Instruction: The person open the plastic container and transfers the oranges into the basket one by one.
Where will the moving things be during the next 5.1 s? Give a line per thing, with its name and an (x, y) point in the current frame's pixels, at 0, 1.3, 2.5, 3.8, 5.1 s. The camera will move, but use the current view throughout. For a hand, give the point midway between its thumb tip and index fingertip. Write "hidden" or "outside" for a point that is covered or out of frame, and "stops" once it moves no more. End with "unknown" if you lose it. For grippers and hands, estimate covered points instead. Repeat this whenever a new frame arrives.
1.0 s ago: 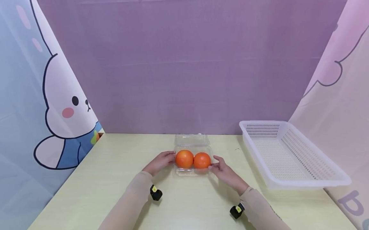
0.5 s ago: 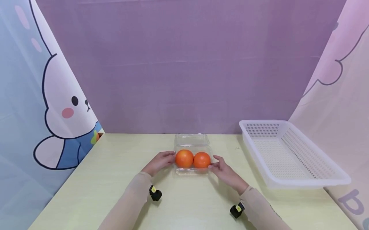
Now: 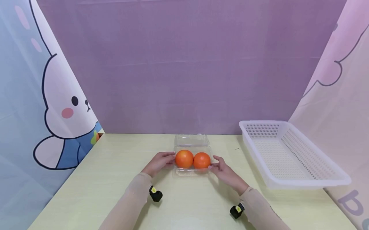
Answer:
right hand: (210, 162) (211, 159) (206, 156) (200, 156) (196, 159)

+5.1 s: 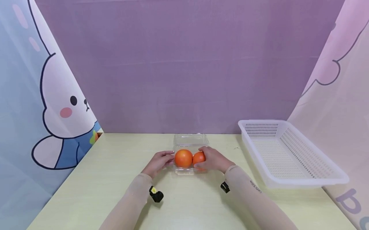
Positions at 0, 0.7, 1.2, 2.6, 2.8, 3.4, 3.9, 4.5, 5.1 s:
orange: (200, 160) (200, 160) (200, 160) (201, 156) (201, 156) (201, 155) (202, 153) (204, 150) (206, 148)
right hand: (195, 158) (195, 159) (195, 160) (196, 155) (196, 154) (196, 154) (197, 152) (199, 148) (201, 146)

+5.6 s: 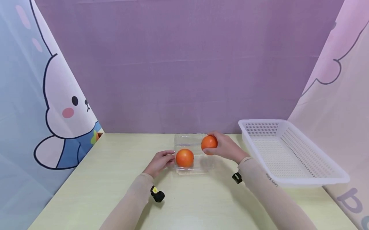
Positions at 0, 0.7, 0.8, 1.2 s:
orange: (209, 144) (215, 140) (216, 140) (218, 137)
right hand: (205, 143) (210, 139) (211, 139) (214, 136)

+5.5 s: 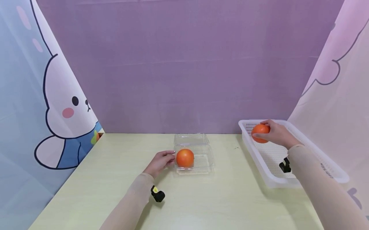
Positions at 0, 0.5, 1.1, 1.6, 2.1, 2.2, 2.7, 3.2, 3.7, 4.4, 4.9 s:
orange: (261, 134) (267, 135) (275, 138) (280, 141) (283, 144) (284, 145) (286, 150) (287, 152) (288, 153) (285, 152) (285, 152)
right hand: (257, 130) (263, 132) (272, 135) (278, 137) (281, 141) (282, 142) (283, 148) (284, 150) (284, 149) (283, 146) (278, 141)

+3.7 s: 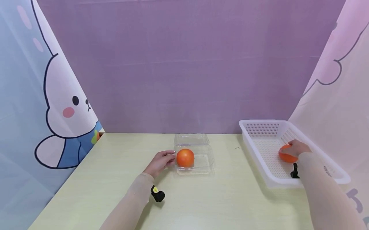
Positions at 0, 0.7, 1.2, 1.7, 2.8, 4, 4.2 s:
right hand: (285, 149) (284, 146) (279, 141) (276, 139) (266, 129) (252, 125) (250, 124)

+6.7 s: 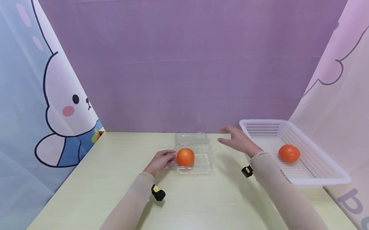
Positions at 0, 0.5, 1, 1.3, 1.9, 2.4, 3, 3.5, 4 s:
right hand: (218, 134) (213, 137) (207, 141) (204, 143) (197, 148) (191, 151) (187, 153) (184, 154) (182, 155)

